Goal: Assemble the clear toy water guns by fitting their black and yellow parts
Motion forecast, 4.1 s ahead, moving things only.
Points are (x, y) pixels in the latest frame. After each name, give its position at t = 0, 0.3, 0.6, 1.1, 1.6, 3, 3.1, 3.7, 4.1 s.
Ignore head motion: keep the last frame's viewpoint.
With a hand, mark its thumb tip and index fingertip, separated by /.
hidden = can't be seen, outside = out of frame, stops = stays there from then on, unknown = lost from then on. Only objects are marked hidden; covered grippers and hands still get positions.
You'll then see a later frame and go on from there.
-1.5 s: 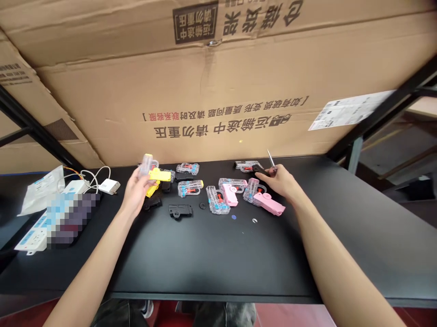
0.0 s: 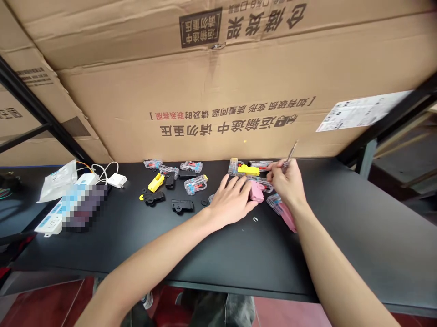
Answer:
thin screwdriver: hidden hidden (224, 178) (217, 182) (212, 183) (216, 184) (216, 184) (216, 184) hidden
yellow grip part: (156, 182) (160, 178) (157, 179) (146, 172) (139, 170) (147, 173) stops
clear gun body with yellow tip: (196, 184) (196, 184) (196, 184) (196, 184) (196, 184) (196, 184) (190, 187) (177, 169) (173, 167)
left hand: (256, 201)/(251, 183) (171, 175)/(173, 169) (160, 180)/(159, 176) (144, 171)/(145, 167) (139, 170)/(140, 166) (146, 169)/(148, 165) (146, 169)/(148, 165) (150, 171)/(150, 163) (155, 173)/(147, 171)

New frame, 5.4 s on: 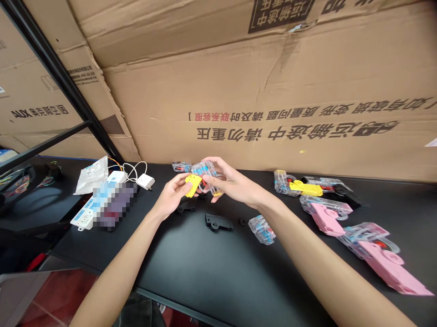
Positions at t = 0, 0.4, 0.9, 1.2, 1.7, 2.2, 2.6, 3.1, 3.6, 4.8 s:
yellow grip part: (193, 184) (189, 182) (192, 184) (196, 189) (188, 181) (188, 184) (192, 187) (193, 187) (196, 191) (199, 194)
left hand: (193, 182)/(195, 176) (192, 181)/(191, 176) (195, 184)/(193, 177) (199, 190)/(196, 178) (190, 181)/(185, 179) (188, 179)/(187, 172) (194, 185)/(190, 173) (197, 186)/(186, 178) (199, 187)/(188, 185) (202, 187)/(190, 189)
right hand: (203, 177)/(200, 165) (205, 176)/(201, 162) (210, 168)/(202, 161) (204, 174)/(196, 168) (210, 166)/(204, 158) (207, 167)/(201, 160) (204, 170)/(198, 164) (201, 175)/(198, 168) (201, 177)/(198, 172) (204, 182)/(202, 179)

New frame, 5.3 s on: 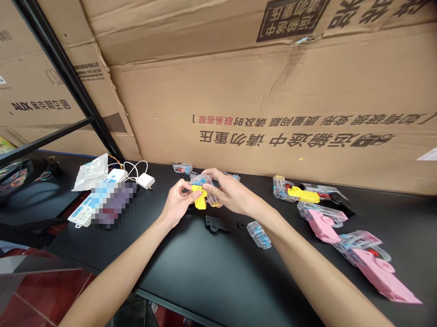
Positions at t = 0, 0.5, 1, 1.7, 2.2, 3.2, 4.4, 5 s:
yellow grip part: (199, 196) (196, 195) (197, 194) (199, 189) (193, 190) (170, 180) (175, 184) (176, 184)
clear gun body with yellow tip: (205, 185) (205, 185) (206, 185) (212, 181) (200, 172) (177, 166) (183, 169) (185, 170)
left hand: (205, 190)/(189, 192) (199, 188)/(193, 173) (199, 185)/(196, 173) (201, 189)/(204, 180) (191, 181)/(191, 175) (163, 165)/(173, 167) (168, 168)/(181, 170) (169, 168)/(183, 170)
right hand: (204, 184)/(201, 179) (202, 183)/(197, 176) (204, 181)/(199, 174) (210, 176)/(201, 170) (224, 163)/(214, 158) (194, 195)/(185, 191) (199, 199)/(195, 199) (203, 198)/(197, 196)

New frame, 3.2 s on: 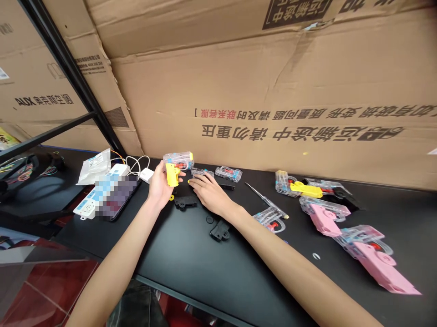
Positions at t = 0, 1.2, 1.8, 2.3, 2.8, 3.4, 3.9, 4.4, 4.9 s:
yellow grip part: (172, 174) (178, 178) (179, 178) (180, 179) (182, 177) (192, 182) (190, 182) (167, 174) (172, 175)
clear gun body with yellow tip: (180, 161) (186, 164) (188, 165) (189, 166) (190, 163) (197, 166) (196, 165) (170, 158) (176, 158)
small yellow disc: hidden (200, 193) (205, 192) (209, 191) (204, 186) (197, 177) hidden hidden hidden
left hand: (165, 159)/(176, 162) (170, 162)/(184, 164) (172, 163)/(185, 165) (174, 163)/(187, 166) (176, 162)/(186, 164) (189, 169)/(190, 166) (196, 177)/(188, 162) (174, 166)/(168, 159) (181, 169)/(177, 166)
right hand: (197, 190)/(187, 186) (201, 194)/(197, 194) (205, 192)/(200, 191) (211, 191)/(204, 192) (201, 189)/(201, 189) (194, 178)/(196, 178) (193, 175)/(210, 175) (186, 202)/(176, 197) (181, 208)/(171, 207)

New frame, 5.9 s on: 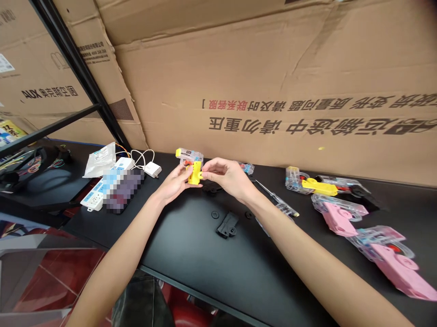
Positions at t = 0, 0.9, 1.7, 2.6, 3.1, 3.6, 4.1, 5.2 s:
yellow grip part: (195, 174) (201, 180) (198, 174) (235, 190) (245, 197) stops
clear gun body with yellow tip: (189, 157) (197, 160) (196, 157) (245, 180) (258, 192) (261, 200) stops
black grip part: hidden hidden hidden hidden (212, 185) (192, 176) (193, 174) hidden
left hand: (193, 167)/(195, 164) (206, 175)/(206, 167) (201, 171)/(202, 164) (214, 187)/(216, 174) (206, 190)/(211, 181) (189, 172)/(194, 171) (180, 173)/(190, 169) (195, 163)/(201, 163)
right hand: (200, 175)/(203, 172) (199, 170)/(203, 172) (206, 168)/(209, 154) (235, 172)/(224, 162) (251, 186)/(247, 181) (251, 178)/(248, 175) (248, 170)/(239, 167) (227, 164)/(220, 153)

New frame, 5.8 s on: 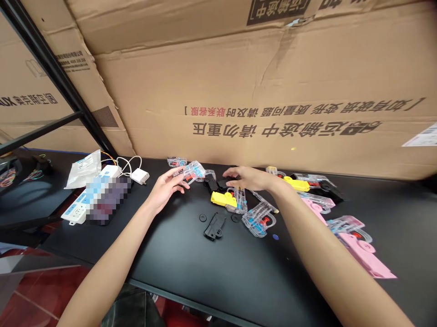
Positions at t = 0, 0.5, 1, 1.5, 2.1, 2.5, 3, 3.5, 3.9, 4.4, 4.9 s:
clear gun body: (192, 173) (185, 172) (188, 174) (188, 173) (187, 173) (188, 174) (182, 169) (182, 170) (183, 171) (184, 172) (188, 175)
black grip part: (229, 181) (231, 169) (209, 173) (203, 178) (201, 181) (201, 179) (194, 174) (195, 170) (194, 171) (195, 173) (199, 172)
left hand: (184, 175)/(185, 167) (185, 178)/(185, 166) (189, 178)/(186, 169) (188, 177)/(184, 168) (190, 178)/(182, 156) (190, 178)/(183, 158) (189, 177)/(177, 155) (189, 177)/(179, 157) (189, 178)/(179, 156) (191, 179)/(180, 156) (193, 181)/(182, 157)
right hand: (226, 183)/(222, 176) (226, 173)/(219, 162) (207, 179)/(202, 163) (198, 175)/(200, 167) (195, 173)/(195, 168) (195, 172)/(190, 167) (192, 175)/(188, 163) (192, 172)/(192, 161) (191, 173)/(186, 162) (192, 175)/(185, 164) (196, 176)/(187, 165)

